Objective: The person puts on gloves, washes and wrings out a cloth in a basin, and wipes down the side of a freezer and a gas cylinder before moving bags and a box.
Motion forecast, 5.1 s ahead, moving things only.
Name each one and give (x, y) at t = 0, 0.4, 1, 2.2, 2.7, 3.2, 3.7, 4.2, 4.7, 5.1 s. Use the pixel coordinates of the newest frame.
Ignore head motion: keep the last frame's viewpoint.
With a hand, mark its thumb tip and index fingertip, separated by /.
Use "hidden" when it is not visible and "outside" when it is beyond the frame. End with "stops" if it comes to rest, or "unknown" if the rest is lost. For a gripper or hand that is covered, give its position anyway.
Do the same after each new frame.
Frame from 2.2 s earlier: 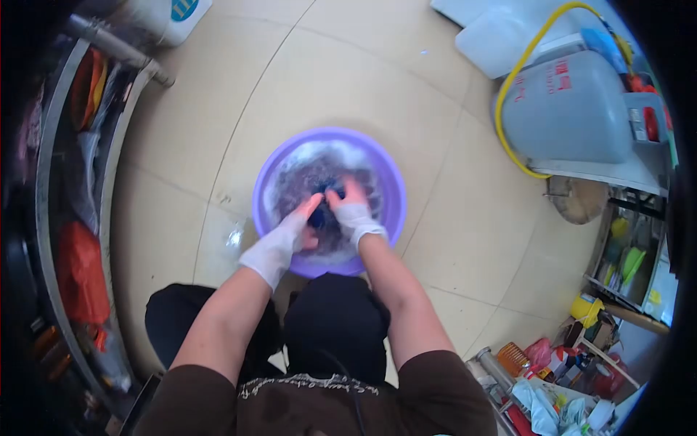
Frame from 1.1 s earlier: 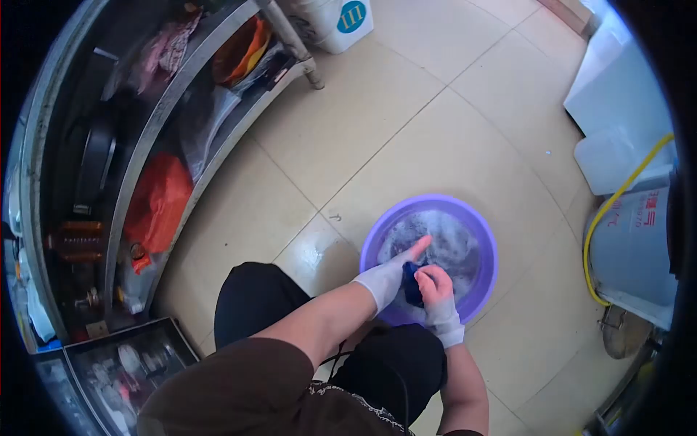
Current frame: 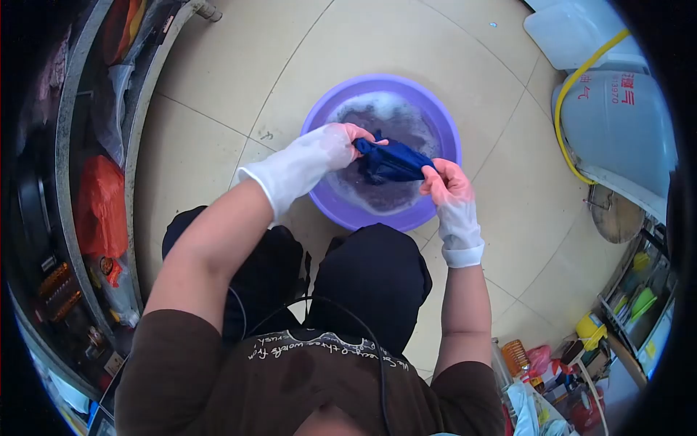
dark blue cloth: (392, 160) (388, 153) (387, 160) (393, 165) (419, 165) (391, 175) (403, 159) (398, 169) (422, 177) (393, 145)
left hand: (361, 152)/(374, 148) (375, 140)/(397, 134) (367, 173)/(364, 157) (402, 137)/(414, 145) (418, 182)/(423, 184) (378, 137)/(388, 142) (393, 143)/(397, 135) (388, 132)/(397, 134) (458, 173)/(449, 153) (410, 203)/(414, 199)
right hand: (429, 170)/(427, 166) (392, 172)/(409, 144) (401, 170)/(402, 146) (393, 197)/(393, 175) (451, 134)/(407, 120) (397, 150)/(398, 154) (447, 147)/(415, 137) (405, 162)/(402, 159) (420, 123)/(397, 116) (369, 146)/(365, 151)

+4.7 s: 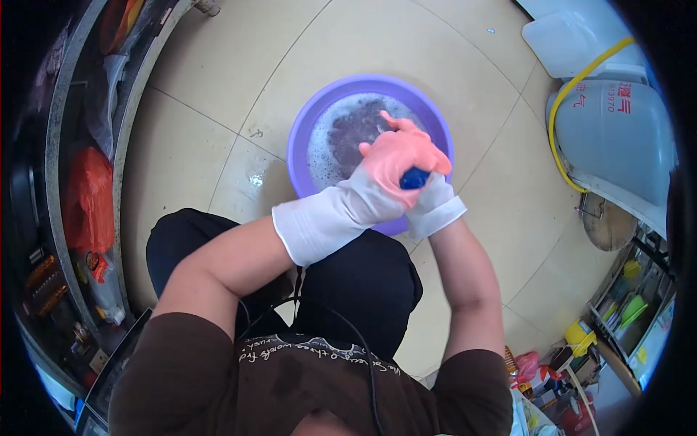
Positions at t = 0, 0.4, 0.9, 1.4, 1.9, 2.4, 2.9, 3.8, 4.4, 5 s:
dark blue cloth: (413, 178) (384, 145) hidden hidden hidden (570, 265) hidden hidden hidden hidden
left hand: (451, 174)/(443, 153) (399, 205)/(403, 201) (401, 161)/(418, 163) (399, 195)/(413, 196) (404, 184)/(422, 191) (655, 208)/(653, 174) unknown
right hand: (412, 123)/(389, 116) (359, 144)/(354, 150) (353, 147)/(346, 154) (356, 164)/(354, 156) (413, 136)/(403, 136) (584, 218)/(545, 163) unknown

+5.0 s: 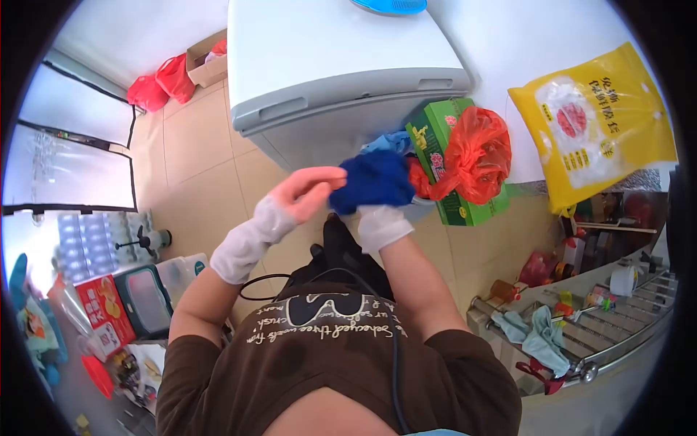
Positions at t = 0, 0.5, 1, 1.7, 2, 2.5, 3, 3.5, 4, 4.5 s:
dark blue cloth: (372, 182) (316, 120) (309, 133) (388, 124) (350, 140) (336, 172) (322, 167) (317, 175) (314, 179) (311, 181)
light blue cartoon-printed plastic bag: (387, 143) (387, 143) (387, 143) (387, 143) (387, 143) (387, 143) (369, 153) (356, 170) (365, 160) (332, 168)
left hand: (328, 192)/(341, 177) (248, 146)/(258, 144) (235, 152)/(247, 147) (267, 151)/(283, 148) (269, 155)/(280, 156) (354, 162)/(357, 146) (361, 151)/(357, 141) (344, 164)/(347, 156) (345, 169)/(345, 163) (314, 168)/(315, 166)
right hand: (348, 187)/(356, 185) (318, 107)/(327, 100) (311, 126)/(324, 122) (368, 114)/(389, 115) (332, 142)/(348, 139) (319, 155)/(323, 150) (302, 165)/(310, 159) (300, 169)/(306, 162) (287, 188)/(291, 181) (318, 182)/(321, 176)

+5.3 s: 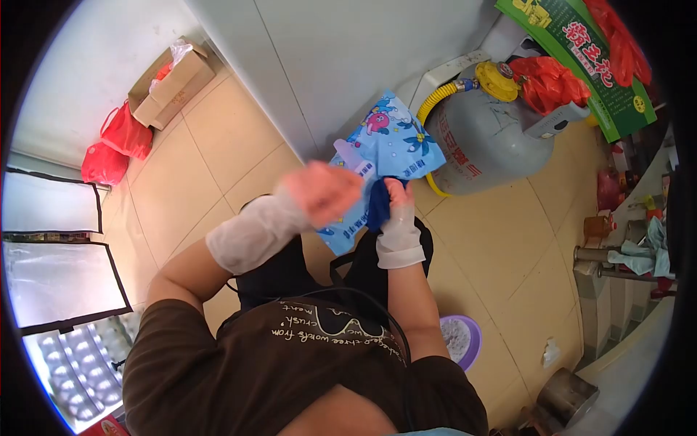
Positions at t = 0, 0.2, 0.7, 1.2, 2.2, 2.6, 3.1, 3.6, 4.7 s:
dark blue cloth: (380, 204) (374, 217) (380, 191) (414, 31) (458, 32) outside outside outside outside
light blue cartoon-printed plastic bag: (376, 163) (347, 185) (293, 156) (293, 19) outside (280, 10) (274, 13) (278, 11) (199, 16)
left hand: (346, 211)/(349, 196) (334, 174)/(328, 155) (283, 157)/(278, 142) (226, 47)/(257, 1) (200, 36)/(238, 4) (216, 41)/(235, 9) (188, 13)/(222, 9) (205, 20)/(226, 5) outside
right hand: (385, 178)/(389, 166) (371, 190)/(365, 173) (418, 167)/(390, 160) (379, 17)/(416, 7) (466, 10)/(456, 11) outside outside outside outside

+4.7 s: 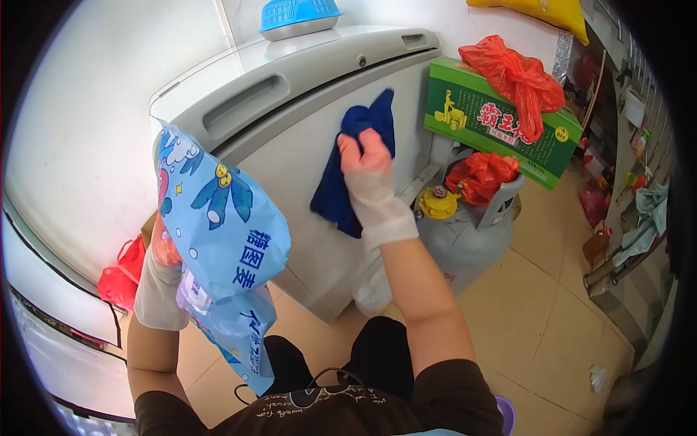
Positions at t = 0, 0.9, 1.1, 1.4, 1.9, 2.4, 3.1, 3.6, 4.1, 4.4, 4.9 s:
dark blue cloth: (351, 166) (333, 171) (284, 265) (295, 227) (287, 207) (315, 185) (394, 177) (309, 278) (352, 276) (327, 310) (330, 304)
light blue cartoon-printed plastic bag: (221, 249) (203, 257) (203, 253) (198, 260) (195, 253) (182, 251) (169, 262) (187, 255) (221, 227) (264, 234) (245, 63)
left hand: (173, 207)/(203, 171) (172, 207)/(192, 194) (177, 218)/(198, 209) (175, 213)/(191, 221) (187, 219)/(193, 232) (179, 219)/(187, 204) (185, 231)/(190, 212) (178, 264)/(182, 242) (195, 224)/(202, 201) (215, 235)/(222, 215) (185, 10)/(215, 9)
right hand: (347, 133)/(355, 130) (292, 162)/(303, 164) (247, 263)/(241, 250) (264, 252)/(266, 247) (257, 215)/(259, 210) (276, 182)/(286, 164) (386, 140)/(393, 152) (269, 286)/(285, 262) (328, 307)/(344, 291) (318, 289)/(333, 279) (322, 289)/(332, 287)

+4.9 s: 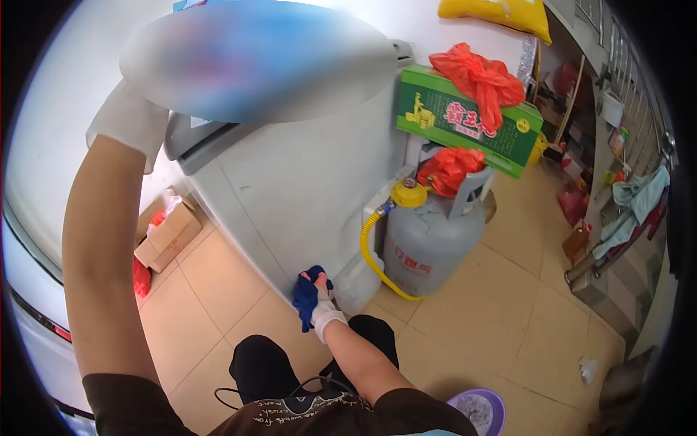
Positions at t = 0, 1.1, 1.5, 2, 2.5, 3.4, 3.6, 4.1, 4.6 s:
dark blue cloth: (310, 294) (344, 294) (344, 221) (402, 180) (418, 161) (413, 165) (412, 166) (387, 176) (386, 165)
light blue cartoon-printed plastic bag: (245, 63) (162, 83) hidden hidden hidden hidden hidden hidden hidden
left hand: (198, 16)/(221, 17) (332, 291)/(332, 254) (324, 208)/(317, 187) (403, 178)/(399, 171) (420, 164)/(416, 169) (408, 156)/(409, 151) (401, 174)/(398, 171) (380, 201)/(376, 203) (390, 164)/(394, 156)
right hand: (303, 279)/(312, 278) (342, 271)/(327, 263) (443, 228)/(443, 211) (455, 191)/(483, 170) (455, 199)/(485, 174) (457, 201)/(487, 177) (459, 202)/(488, 179) (455, 199)/(486, 179) (453, 197)/(485, 178)

